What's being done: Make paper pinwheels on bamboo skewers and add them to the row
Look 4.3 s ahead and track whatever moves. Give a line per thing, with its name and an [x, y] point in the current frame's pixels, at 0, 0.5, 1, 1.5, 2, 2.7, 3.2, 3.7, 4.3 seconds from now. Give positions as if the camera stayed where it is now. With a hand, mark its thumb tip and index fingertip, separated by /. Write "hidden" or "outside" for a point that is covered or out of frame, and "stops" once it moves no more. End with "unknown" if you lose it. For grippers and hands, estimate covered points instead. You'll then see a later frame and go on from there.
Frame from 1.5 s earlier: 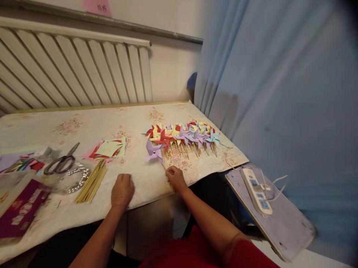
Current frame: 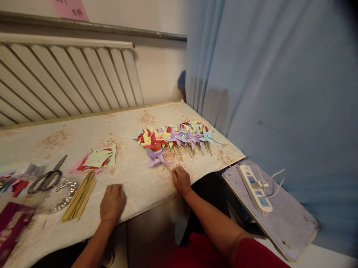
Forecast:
purple paper pinwheel on a bamboo skewer: [157, 158] [156, 158] [157, 158] [164, 151] [166, 147] [156, 147] stops
right hand: [175, 173]/[173, 174] [175, 173]/[172, 175] [175, 173]/[173, 175] [176, 171]/[174, 172] [173, 168]/[172, 168] [166, 167]/[164, 168] [166, 167]/[164, 169] [166, 167]/[164, 168] [166, 172]/[164, 173]

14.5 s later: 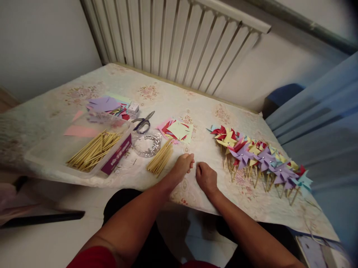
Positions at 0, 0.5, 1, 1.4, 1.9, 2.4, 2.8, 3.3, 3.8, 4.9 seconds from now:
pale green slit paper square: [179, 130] [179, 130] [179, 130] [178, 130] [178, 129] [190, 118] [195, 123] [193, 142] [195, 155] [198, 164]
left hand: [193, 155]/[194, 162] [190, 159]/[192, 159] [189, 158]/[192, 158] [190, 157]/[191, 157] [190, 157]/[191, 157] [189, 155]/[190, 155] [184, 143]/[188, 147] [189, 144]/[190, 140] [199, 155]/[197, 151] [202, 161]/[201, 158]
right hand: [199, 167]/[197, 168] [198, 142]/[196, 143] [188, 140]/[184, 133] [183, 139]/[178, 134] [182, 134]/[181, 138] [202, 118]/[199, 119] [207, 122]/[206, 124] [205, 143]/[206, 145] [217, 156]/[208, 159] [211, 160]/[206, 164]

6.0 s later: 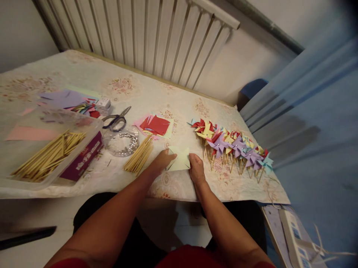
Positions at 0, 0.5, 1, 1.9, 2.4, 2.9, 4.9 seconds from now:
left hand: [180, 155]/[179, 152] [180, 155]/[179, 152] [179, 154]/[178, 152] [177, 153]/[176, 149] [178, 154]/[176, 150] [176, 154]/[175, 151] [175, 145]/[177, 151]

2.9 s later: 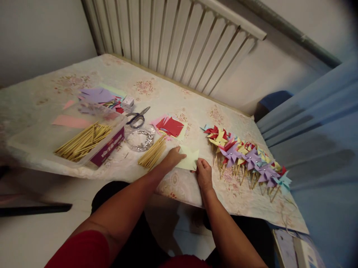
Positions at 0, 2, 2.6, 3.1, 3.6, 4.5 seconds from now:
pale green slit paper square: [189, 158] [190, 159] [191, 159] [192, 161] [193, 161] [196, 162]
left hand: [187, 158]/[186, 154] [188, 149]/[189, 154] [187, 158]/[187, 155] [187, 157]/[188, 154] [188, 158]/[189, 155] [185, 166]/[190, 160]
right hand: [196, 162]/[194, 163] [197, 161]/[197, 166] [197, 161]/[198, 162] [198, 162]/[200, 158] [196, 163]/[197, 159] [198, 159]/[199, 156]

